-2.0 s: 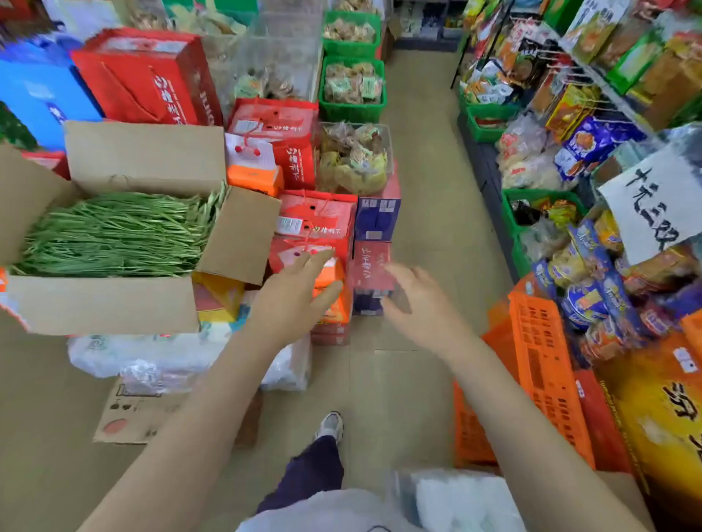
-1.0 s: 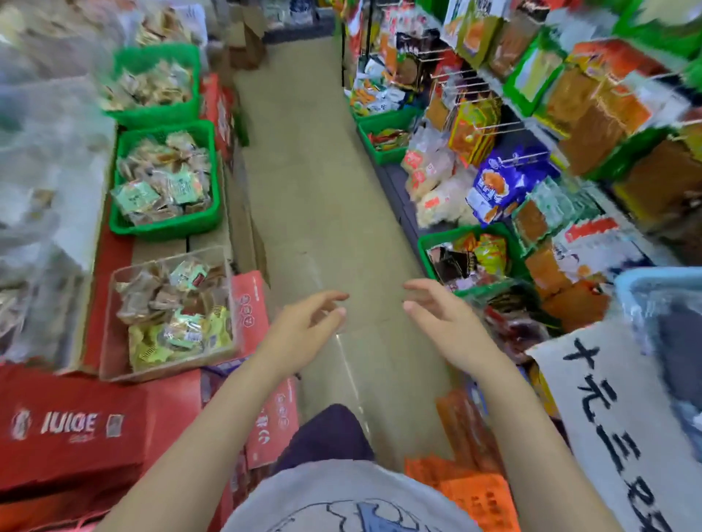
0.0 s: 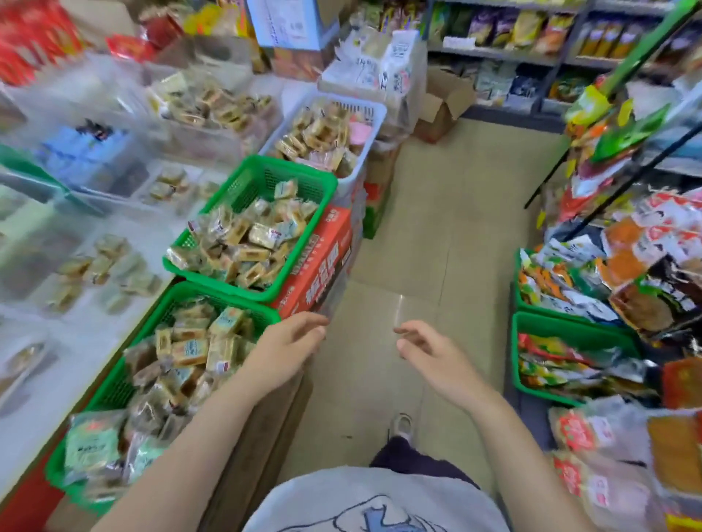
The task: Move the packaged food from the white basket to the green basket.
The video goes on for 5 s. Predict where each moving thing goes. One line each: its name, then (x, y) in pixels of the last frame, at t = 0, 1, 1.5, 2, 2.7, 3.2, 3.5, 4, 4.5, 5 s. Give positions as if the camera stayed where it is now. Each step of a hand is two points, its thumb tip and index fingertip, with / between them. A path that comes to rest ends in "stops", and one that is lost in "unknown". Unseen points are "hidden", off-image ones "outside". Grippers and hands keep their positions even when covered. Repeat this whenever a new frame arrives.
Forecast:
wrapped tan cake packet: hidden (312, 115) (304, 99) (255, 103) (194, 169) (209, 174) (209, 174) (209, 174) (209, 174) hidden
wrapped tan cake packet: hidden hidden hidden hidden hidden hidden (284, 141) (276, 147) (229, 112) (200, 174)
left hand: (322, 331)/(330, 327) (274, 122)/(279, 123) (283, 99)/(283, 100) (249, 99)/(243, 106) (232, 167)/(205, 166) (238, 160)/(210, 156) (266, 150)/(241, 147) (250, 162)/(223, 145) (245, 175)/(211, 160) (246, 174)/(211, 159)
right hand: (397, 344)/(390, 335) (321, 119)/(318, 117) (306, 94)/(303, 95) (268, 98)/(244, 87) (203, 164)/(197, 160) (224, 107)/(227, 111) (286, 128)/(283, 131) (290, 147)/(282, 147) (223, 105)/(230, 105) (212, 168)/(208, 171)

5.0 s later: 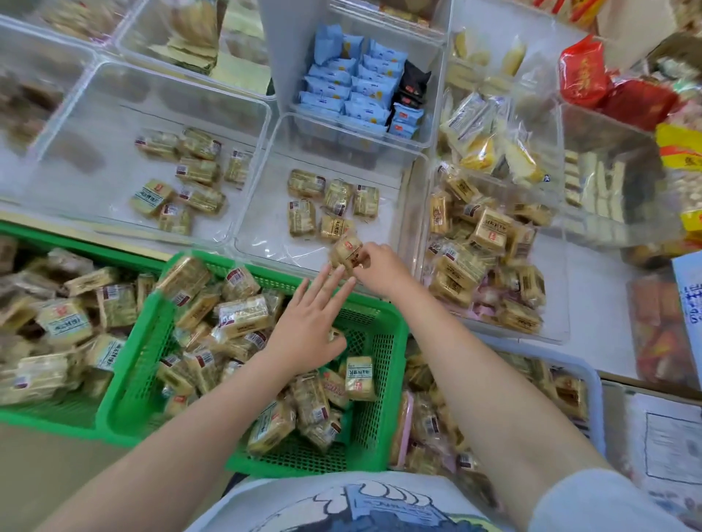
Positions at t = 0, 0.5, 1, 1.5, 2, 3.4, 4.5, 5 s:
wrapped tan cake packet: hidden (466, 388) (463, 389) (387, 280) (354, 223) (373, 227) stops
wrapped tan cake packet: hidden hidden hidden hidden hidden (398, 299) (344, 249) (344, 249)
left hand: (343, 332)/(350, 274) (406, 361)/(416, 321) (441, 396)/(443, 378) (392, 292)/(393, 260) (378, 270)/(373, 245) (405, 321)/(400, 272) (384, 340)/(389, 290) (384, 349)/(391, 294)
right hand: (357, 267)/(360, 257) (479, 340)/(473, 339) (454, 405)/(486, 375) (429, 308)/(440, 286) (401, 333)/(412, 289) (436, 283)/(439, 279) (459, 365)/(456, 360) (462, 404)/(469, 373)

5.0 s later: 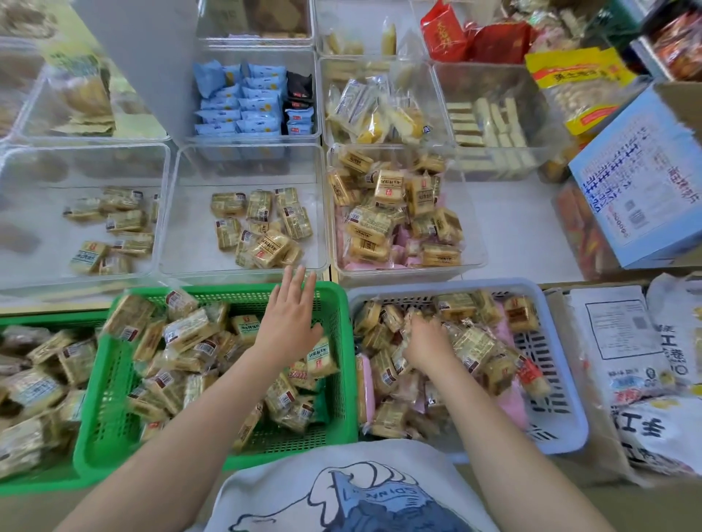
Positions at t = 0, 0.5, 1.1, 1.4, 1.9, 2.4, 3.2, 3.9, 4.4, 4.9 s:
wrapped tan cake packet: (415, 322) (351, 309) (293, 246) (314, 257) stops
wrapped tan cake packet: hidden hidden hidden hidden (298, 379) (236, 340) (125, 263) hidden hidden hidden
wrapped tan cake packet: hidden hidden hidden hidden hidden hidden hidden (462, 334) (495, 327) (343, 264)
left hand: (319, 318)/(309, 268) (337, 322)/(339, 286) (284, 234)/(272, 221) (270, 263)/(272, 252) (251, 368)/(261, 359) (233, 357)/(223, 318) (136, 262)/(146, 273) (355, 349)/(362, 345) (452, 343)/(449, 326) (335, 269)/(324, 257)
right hand: (412, 348)/(414, 320) (352, 282)/(352, 290) (336, 296)/(335, 277) (338, 304)/(335, 281) (328, 369)/(303, 347) (230, 321)/(239, 323) (209, 301)/(199, 264) (434, 344)/(440, 325) (497, 316)/(489, 316) (401, 284)/(394, 290)

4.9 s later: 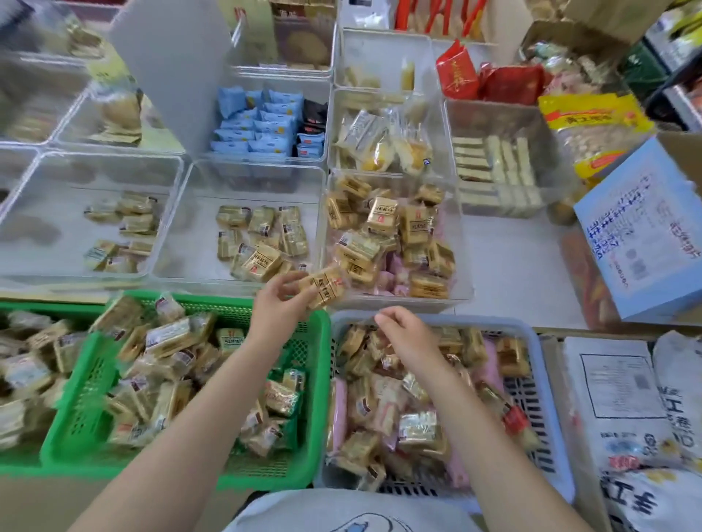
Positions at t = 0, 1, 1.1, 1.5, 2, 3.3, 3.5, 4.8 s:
wrapped tan cake packet: (325, 286) (276, 269) (276, 269) (276, 269) hidden hidden hidden hidden
wrapped tan cake packet: (358, 247) (311, 235) (283, 237) (259, 233) (259, 233) hidden hidden hidden
wrapped tan cake packet: (339, 208) (339, 208) (339, 208) (333, 203) (342, 190) hidden hidden hidden
wrapped tan cake packet: hidden hidden hidden hidden hidden (254, 225) (254, 225) (279, 235)
left hand: (314, 290)/(306, 277) (272, 296)/(254, 264) (272, 297)/(253, 264) (274, 274)/(251, 247) (279, 278)/(252, 247) (279, 277)/(256, 248) (280, 277)/(257, 248) (294, 279)/(278, 252)
right hand: (378, 312)/(372, 318) (326, 252)/(334, 236) (297, 255)/(306, 239) (311, 225)/(313, 207) (326, 206)/(339, 195) (268, 222)/(264, 200) (280, 222)/(277, 218) (328, 205)/(335, 188)

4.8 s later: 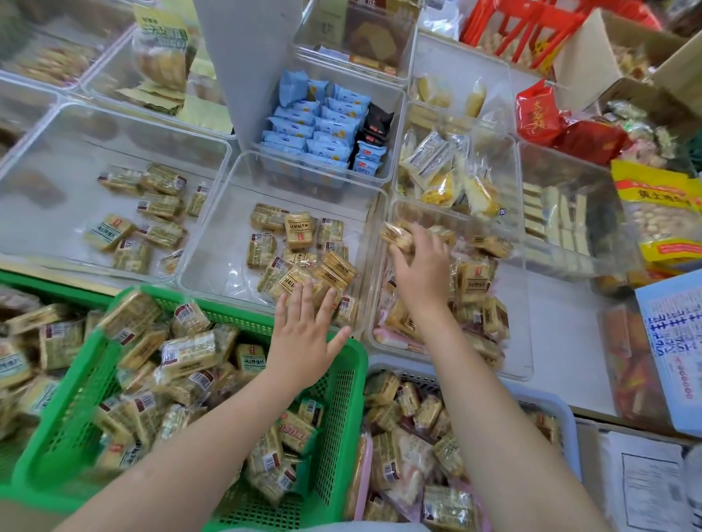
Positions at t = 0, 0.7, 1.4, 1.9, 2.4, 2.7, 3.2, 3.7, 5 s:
wrapped tan cake packet: (399, 236) (336, 271) stops
wrapped tan cake packet: hidden (418, 288) (340, 223) (318, 221) stops
wrapped tan cake packet: hidden hidden hidden (402, 307) (365, 237) (343, 239) stops
wrapped tan cake packet: hidden hidden hidden hidden hidden hidden (401, 315) (369, 247) (349, 276)
left hand: (348, 325)/(328, 284) (349, 325)/(329, 285) (348, 323)/(327, 287) (348, 325)/(329, 287) (347, 323)/(321, 281) (348, 324)/(323, 283) (348, 325)/(323, 284) (347, 324)/(322, 281) (479, 358)/(470, 336)
right hand: (398, 244)/(407, 225) (428, 300)/(422, 268) (335, 239)/(345, 232) (379, 327)/(402, 287) (347, 249)/(365, 225) (342, 258)/(343, 243) (407, 339)/(412, 297) (367, 258)/(385, 247) (463, 369)/(538, 344)

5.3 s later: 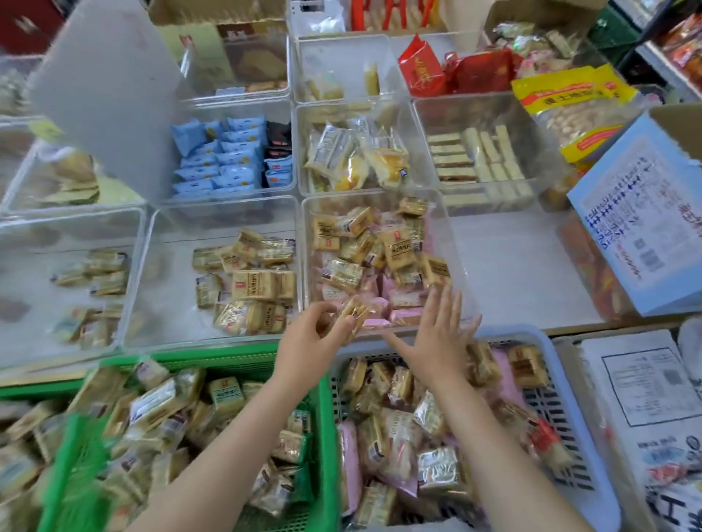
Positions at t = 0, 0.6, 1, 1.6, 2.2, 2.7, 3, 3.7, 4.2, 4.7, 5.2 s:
wrapped tan cake packet: (349, 318) (206, 306) stops
wrapped tan cake packet: (435, 271) (435, 271) (433, 268) (301, 246) (260, 231) stops
wrapped tan cake packet: (344, 274) (344, 274) (344, 274) (332, 274) (317, 275) (218, 236) (186, 250) (186, 250) (186, 250) (186, 250) hidden
wrapped tan cake packet: hidden hidden hidden hidden hidden hidden hidden (295, 221) (272, 244) stops
wrapped tan cake packet: hidden hidden hidden hidden hidden hidden hidden (390, 268) (397, 268) (350, 258) (250, 253)
left hand: (351, 316)/(339, 309) (262, 322)/(227, 300) (326, 342)/(311, 305) (328, 346)/(306, 303) (329, 347)/(309, 304) (331, 349)/(308, 301) (330, 335)/(305, 296) (325, 331)/(302, 295) (326, 333)/(305, 297) stops
right hand: (381, 329)/(441, 286) (320, 341)/(344, 305) (409, 296)/(429, 260) (302, 238)/(315, 228) (342, 294)/(341, 261) (282, 243)/(289, 239) (351, 249)/(349, 240) (293, 229)/(305, 224) (395, 286)/(407, 266) (368, 265)/(347, 266) (362, 252)/(368, 231)

